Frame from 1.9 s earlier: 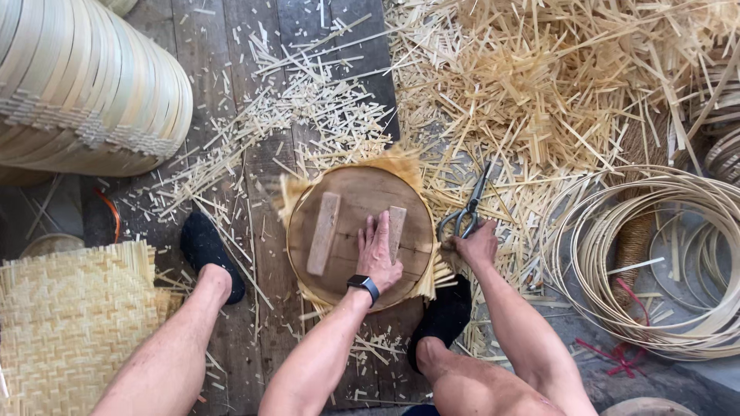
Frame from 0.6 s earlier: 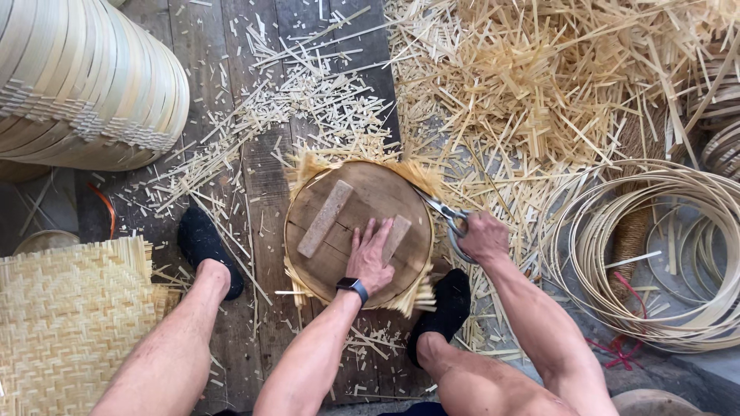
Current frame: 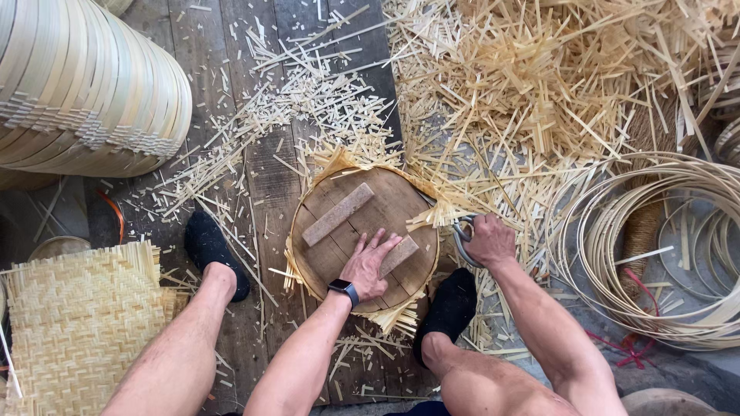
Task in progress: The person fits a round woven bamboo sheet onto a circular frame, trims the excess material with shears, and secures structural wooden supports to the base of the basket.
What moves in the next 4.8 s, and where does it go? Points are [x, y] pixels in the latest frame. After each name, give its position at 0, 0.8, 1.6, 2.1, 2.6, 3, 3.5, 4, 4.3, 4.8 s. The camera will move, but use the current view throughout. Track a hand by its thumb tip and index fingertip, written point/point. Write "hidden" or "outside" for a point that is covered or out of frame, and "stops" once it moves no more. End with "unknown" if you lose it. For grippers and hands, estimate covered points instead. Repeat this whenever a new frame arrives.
metal shears: [459, 228] [440, 210] [431, 211] [431, 214] [436, 220] [452, 217] [444, 218] [430, 213] [451, 224] [461, 228]
round wooden mold with two handles: [363, 239] [357, 245] [357, 247] [352, 246] stops
round woven bamboo tray: [363, 239] [357, 245] [357, 247] [352, 246] stops
left hand: [377, 281]/[398, 237] [359, 288]/[388, 253] [350, 296]/[382, 273] [398, 218]/[334, 215] [407, 240]/[347, 214] [407, 253]/[352, 215] [403, 278]/[365, 221] [399, 288]/[371, 226] [384, 297]/[379, 239] [364, 297]/[379, 251]
right hand: [467, 230]/[481, 224] [450, 217]/[465, 214] [438, 217]/[459, 205] [436, 224]/[458, 211] [445, 232]/[464, 208] [454, 224]/[473, 219] [454, 215]/[464, 214] [434, 219]/[454, 207] [455, 227]/[470, 224] [461, 229]/[478, 230]

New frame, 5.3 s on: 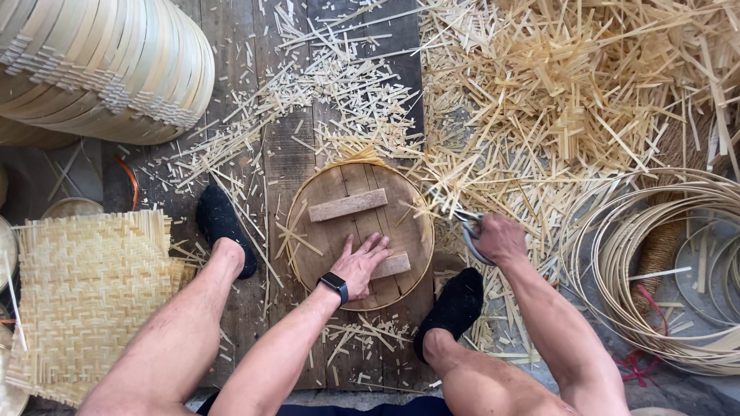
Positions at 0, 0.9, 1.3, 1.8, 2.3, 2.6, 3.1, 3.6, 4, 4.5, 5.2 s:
metal shears: [471, 226] [440, 204] [440, 207] [448, 215] [446, 212] [456, 218] [451, 213] [514, 211] [525, 213] stops
round wooden mold with two handles: [361, 236] [363, 238] [364, 241] [364, 243] [366, 241] [366, 244] [366, 245] [372, 243] [378, 241] [377, 247] [369, 249]
round woven bamboo tray: [361, 236] [363, 238] [364, 241] [364, 243] [366, 241] [366, 244] [366, 245] [372, 243] [378, 241] [377, 247] [369, 249]
left hand: [362, 293]/[388, 252] [355, 297]/[388, 268] [350, 295]/[383, 277] [411, 229]/[354, 208] [417, 244]/[364, 209] [415, 256]/[369, 211] [409, 269]/[375, 214] [397, 195]/[375, 161] [401, 119]/[396, 110] [405, 184]/[394, 181] [313, 207]/[308, 206]
right hand: [468, 229]/[485, 233] [446, 215]/[466, 207] [446, 214]/[469, 205] [451, 227]/[471, 211] [449, 227]/[477, 213] [464, 224]/[479, 217] [459, 217]/[474, 213] [503, 235]/[531, 230] [441, 236]/[443, 235] [441, 240]/[445, 241] [437, 251]/[440, 252]

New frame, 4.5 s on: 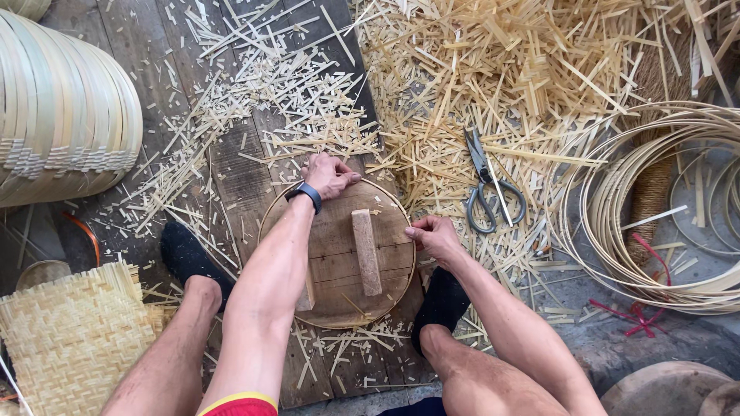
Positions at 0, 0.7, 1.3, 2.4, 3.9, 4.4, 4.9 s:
round wooden mold with two handles: [339, 252] [335, 252] [329, 249] [348, 219] [411, 249] [383, 213] [431, 206]
round woven bamboo tray: [339, 252] [335, 252] [329, 249] [348, 219] [328, 183] [268, 169] [348, 208]
left hand: [359, 179]/[348, 177] [273, 218]/[269, 217] [270, 270]/[271, 276] [323, 276]/[308, 275] [292, 197]/[268, 162] [147, 173]/[169, 178] [256, 182]/[261, 185]
right hand: [407, 230]/[411, 230] [403, 243]/[408, 242] [396, 240]/[402, 241] [420, 229]/[430, 219] [455, 236]/[431, 222] [437, 207]/[405, 201] [452, 232]/[437, 237]

